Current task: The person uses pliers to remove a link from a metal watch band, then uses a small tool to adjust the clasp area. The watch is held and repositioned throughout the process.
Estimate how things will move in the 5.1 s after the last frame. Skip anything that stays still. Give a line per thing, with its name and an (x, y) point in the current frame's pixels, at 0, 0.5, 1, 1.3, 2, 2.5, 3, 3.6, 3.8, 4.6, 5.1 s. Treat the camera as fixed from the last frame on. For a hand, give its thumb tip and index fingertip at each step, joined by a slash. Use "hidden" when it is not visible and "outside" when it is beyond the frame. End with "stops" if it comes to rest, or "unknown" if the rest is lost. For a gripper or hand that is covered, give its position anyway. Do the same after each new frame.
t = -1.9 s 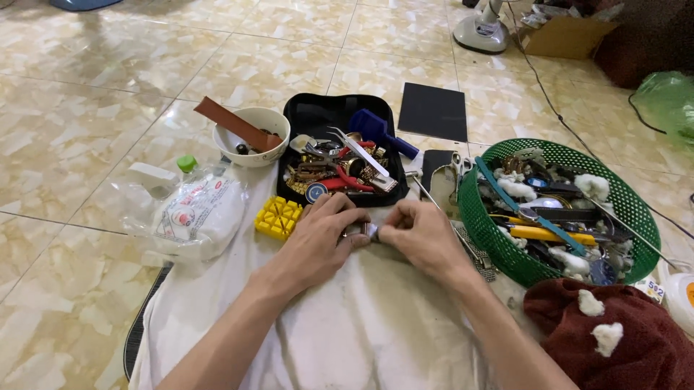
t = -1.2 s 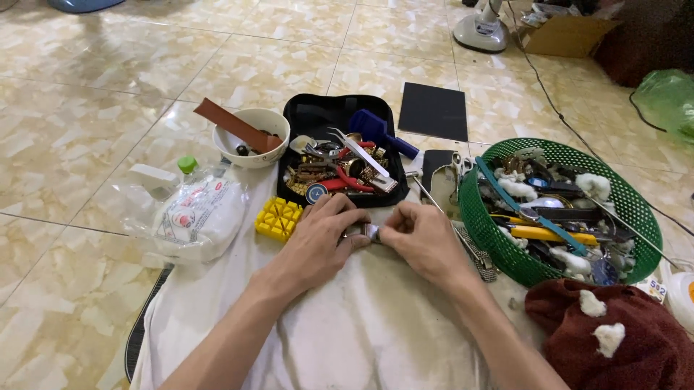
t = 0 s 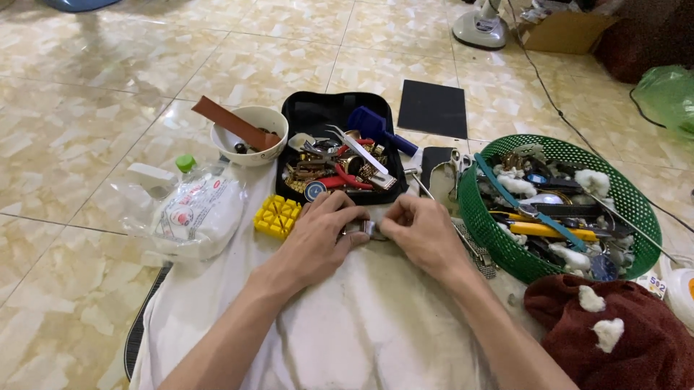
small black tool: hidden (380, 213) (384, 228) (382, 229) (380, 232) (379, 232) (380, 231) (380, 228) (379, 229) (383, 224) hidden
right hand: (378, 228)/(383, 228) (390, 217)/(387, 211) (386, 232)/(391, 222) (379, 233)/(384, 227) (382, 235)/(384, 231) (384, 234)/(384, 228) (387, 233)/(387, 229) (384, 235)/(380, 226) (388, 234)/(379, 227) (390, 227)/(383, 222) (385, 224)/(394, 216)

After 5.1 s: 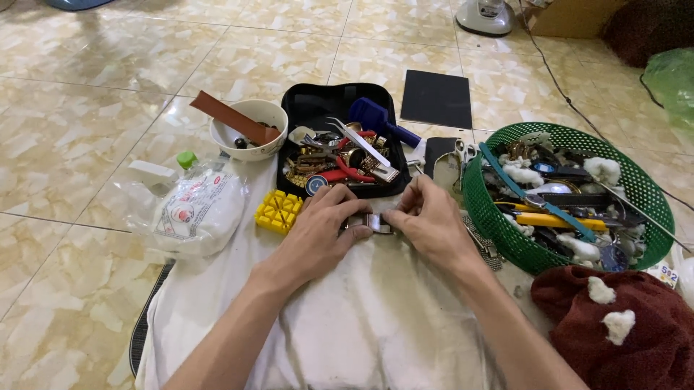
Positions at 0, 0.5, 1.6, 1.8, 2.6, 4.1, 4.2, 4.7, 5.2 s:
right hand: (388, 219)/(397, 210) (387, 220)/(396, 215) (386, 224)/(399, 220) (385, 236)/(401, 228) (387, 238)/(411, 233) (383, 223)/(403, 219) (384, 225)/(403, 221) (384, 219)/(398, 213) (382, 227)/(400, 221)

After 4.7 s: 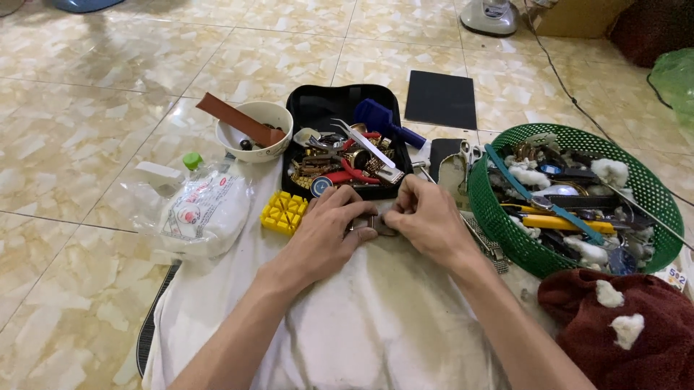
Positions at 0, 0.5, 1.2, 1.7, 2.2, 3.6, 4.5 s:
right hand: (387, 220)/(402, 214) (386, 228)/(403, 222) (388, 230)/(405, 225) (385, 221)/(401, 218) (383, 228)/(403, 222) (381, 239)/(402, 230) (387, 229)/(384, 224)

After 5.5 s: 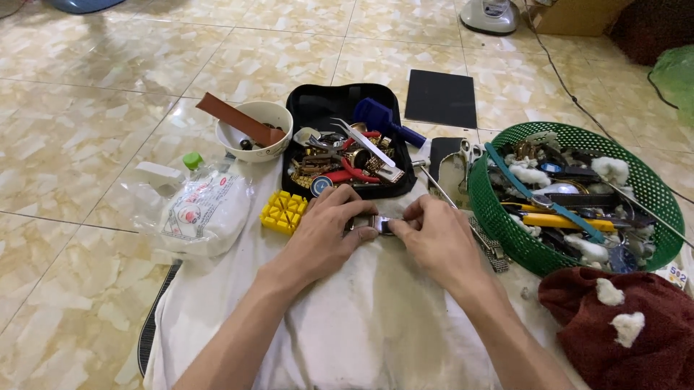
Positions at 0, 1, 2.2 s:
right hand: (395, 228)/(406, 225) (388, 224)/(395, 235) (386, 231)/(396, 237)

